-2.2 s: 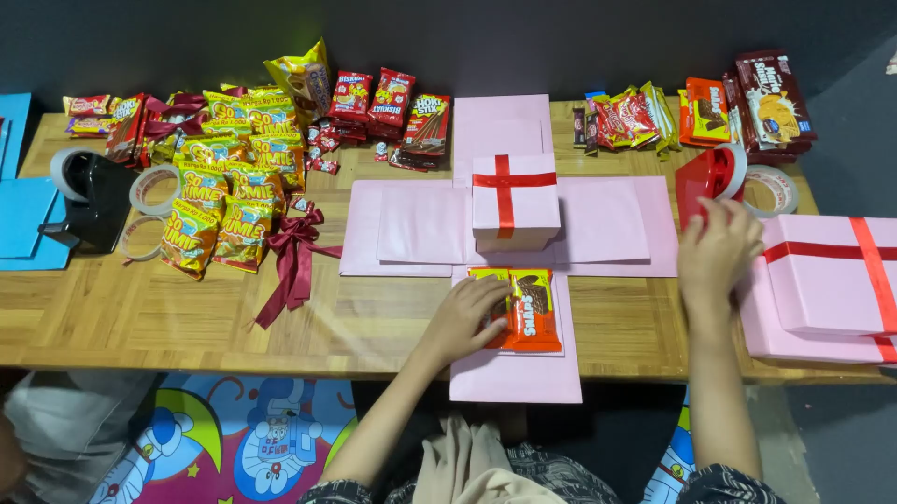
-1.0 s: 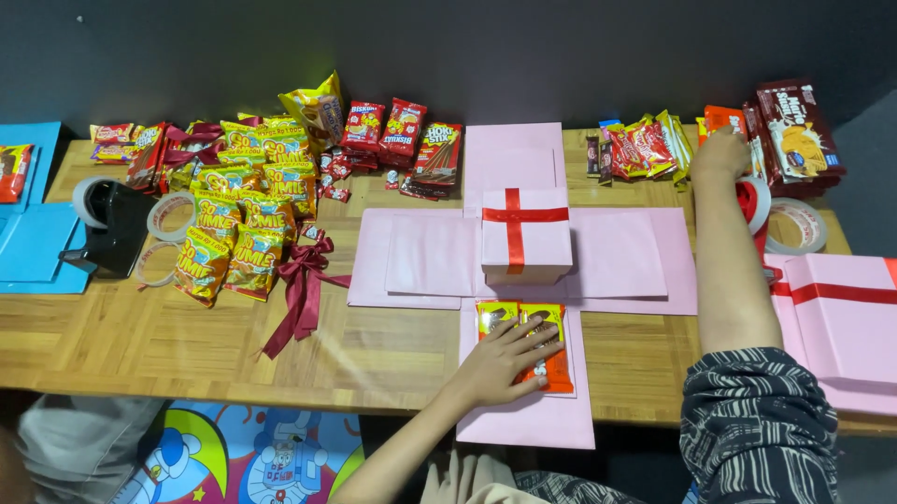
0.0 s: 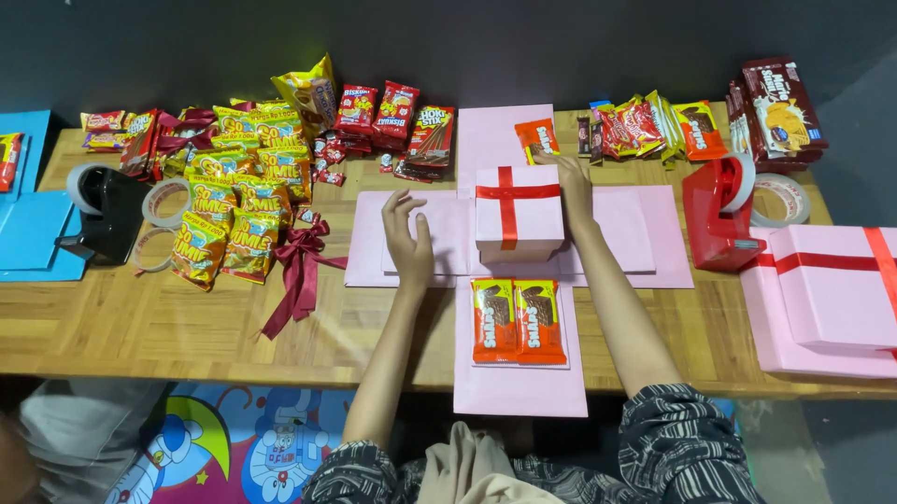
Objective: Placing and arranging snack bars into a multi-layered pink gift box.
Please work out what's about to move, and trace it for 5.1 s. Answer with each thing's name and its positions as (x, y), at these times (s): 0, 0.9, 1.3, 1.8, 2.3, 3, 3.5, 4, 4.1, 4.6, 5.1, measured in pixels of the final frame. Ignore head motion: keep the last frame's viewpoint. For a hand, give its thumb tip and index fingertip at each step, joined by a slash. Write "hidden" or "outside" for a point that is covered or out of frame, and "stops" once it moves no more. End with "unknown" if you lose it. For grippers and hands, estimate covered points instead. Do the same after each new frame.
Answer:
orange Snaps snack bar: (538, 143) (535, 145) (522, 149) (511, 148) (509, 148) (493, 154) stops
left hand: (419, 215)/(423, 203) (467, 179)/(481, 169) (477, 183)/(486, 175) (477, 180)/(482, 161) (470, 174)/(477, 158) (476, 185)/(482, 164) stops
right hand: (540, 168)/(534, 155) (548, 168)/(543, 161) (527, 180)/(529, 170) (522, 175)/(516, 165) (524, 162)/(522, 157) (514, 183)/(510, 163) (517, 187)/(511, 163) (517, 189)/(510, 166) (517, 188)/(510, 166) (610, 124)/(593, 120) (697, 130)/(709, 117)

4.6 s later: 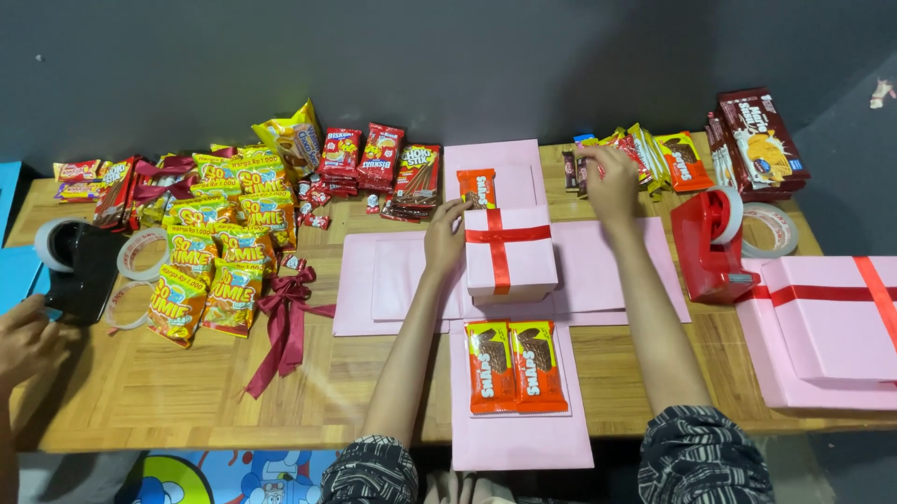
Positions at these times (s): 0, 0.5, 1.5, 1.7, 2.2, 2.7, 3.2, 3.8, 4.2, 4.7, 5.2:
orange Snaps snack bar: (683, 161) (675, 158) (596, 142) (524, 184) (518, 193) (512, 188) stops
right hand: (592, 160)/(575, 157) (675, 158)/(685, 145) (602, 167)/(606, 137) (527, 221)/(528, 170) (533, 211)/(518, 194) (521, 221)/(505, 195) (521, 215)/(520, 197) (562, 186)/(561, 166) (524, 215)/(520, 192) stops

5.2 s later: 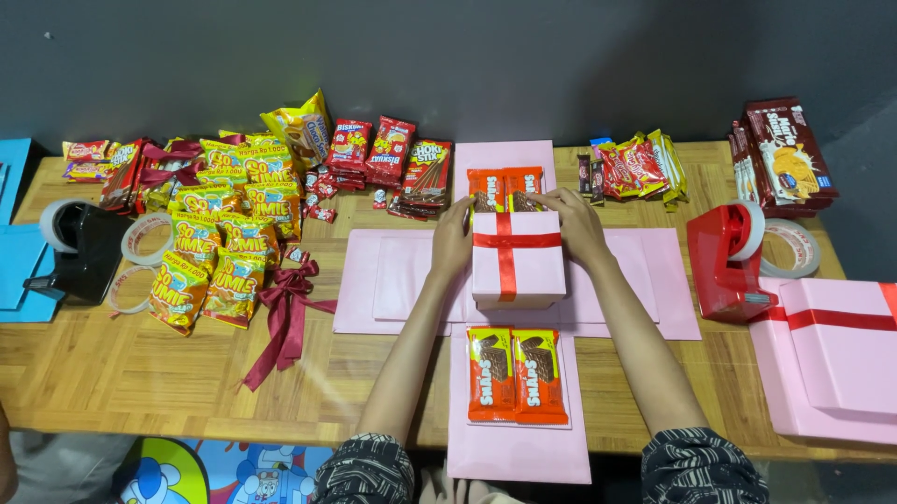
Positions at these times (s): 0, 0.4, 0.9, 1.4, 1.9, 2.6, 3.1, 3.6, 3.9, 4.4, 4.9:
left hand: (475, 223)/(477, 198) (474, 219)/(473, 195) (475, 220)/(474, 195) (450, 228)/(457, 196) (453, 276)/(444, 248) (452, 284)/(447, 258) stops
right hand: (535, 223)/(532, 200) (565, 194)/(555, 181) (548, 202)/(537, 201) (565, 194)/(553, 195) (595, 298)/(580, 282) (769, 286)/(754, 296) (767, 281)/(769, 295) (771, 306)/(765, 319) (768, 310)/(765, 319) (767, 315)/(766, 319) (775, 328)/(774, 338)

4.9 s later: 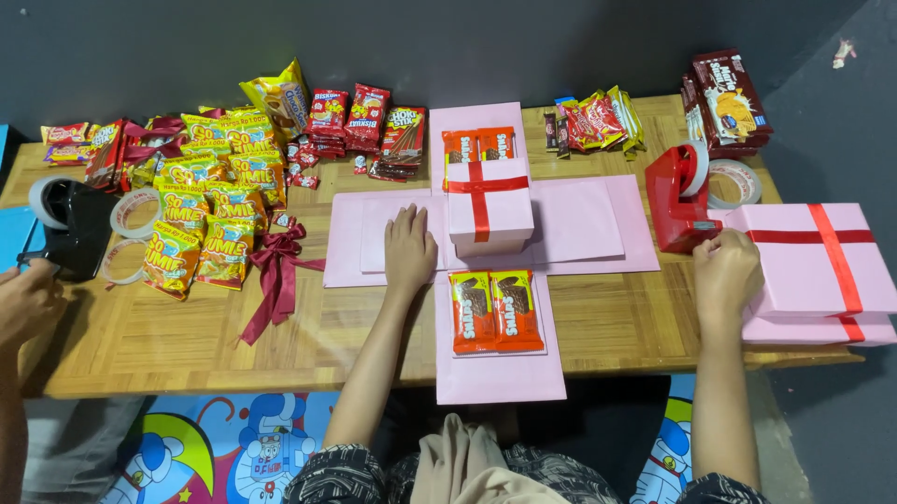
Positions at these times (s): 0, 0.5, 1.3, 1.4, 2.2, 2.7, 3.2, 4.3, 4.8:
left hand: (427, 235)/(423, 209) (427, 205)/(417, 208) (447, 128)/(454, 139) (454, 127)/(460, 136) (474, 130)/(474, 129) (469, 125)/(470, 123) (469, 122)/(475, 130) (471, 139)/(465, 114) (453, 132)/(437, 111)
right hand: (715, 246)/(715, 254) (626, 169)/(623, 160) (512, 111)/(509, 82) (509, 109)/(503, 81) (485, 136)/(479, 86) (492, 119)/(492, 83) (487, 123)/(485, 119) (488, 122)/(486, 129) (488, 121)/(486, 128)

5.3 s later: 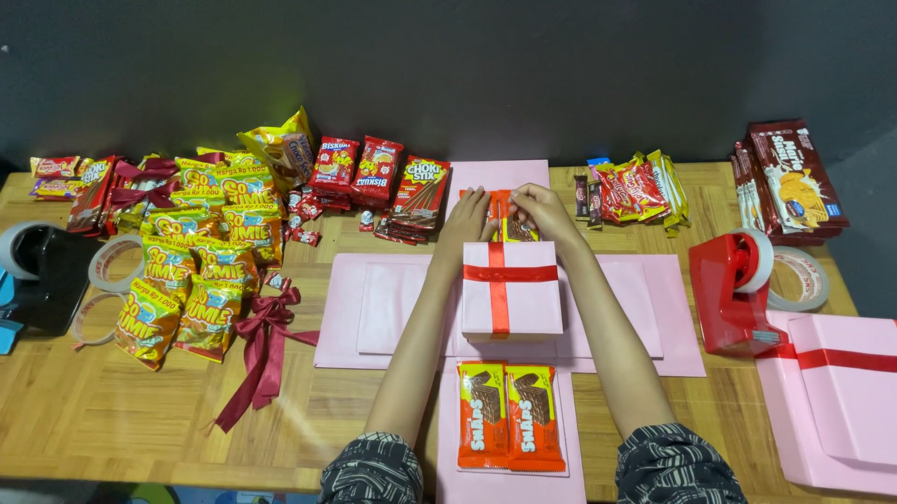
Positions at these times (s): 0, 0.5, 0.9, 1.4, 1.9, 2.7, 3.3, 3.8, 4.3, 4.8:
left hand: (499, 221)/(490, 194) (512, 236)/(499, 189) (513, 236)/(503, 196) (513, 238)/(503, 196) (512, 237)/(503, 196) (512, 238)/(503, 197) (513, 237)/(503, 195) (496, 204)/(487, 176) (464, 191)/(483, 178) (455, 270)/(451, 245)
right hand: (511, 190)/(509, 199) (510, 193)/(506, 201) (501, 213)/(504, 212) (500, 215)/(504, 215) (495, 218)/(505, 220) (501, 219)/(510, 216) (505, 212)/(520, 205) (507, 215)/(513, 208) (536, 203)/(532, 190) (586, 323)/(583, 316)

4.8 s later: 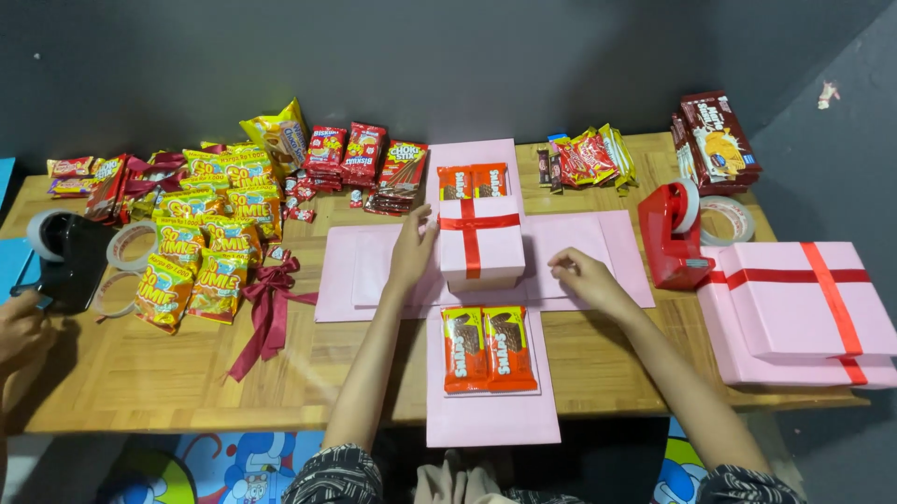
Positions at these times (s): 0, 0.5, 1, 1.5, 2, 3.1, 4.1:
left hand: (436, 226)/(431, 207) (435, 261)/(423, 239) (435, 261)/(424, 240) (436, 261)/(425, 239) (436, 260)/(425, 239) (467, 168)/(475, 159) (491, 193)/(492, 166)
right hand: (553, 270)/(551, 265) (721, 251)/(720, 252) (702, 246)/(705, 254) (705, 269)/(705, 275) (704, 290)/(708, 294) (509, 152)/(510, 119) (502, 163)/(497, 143)

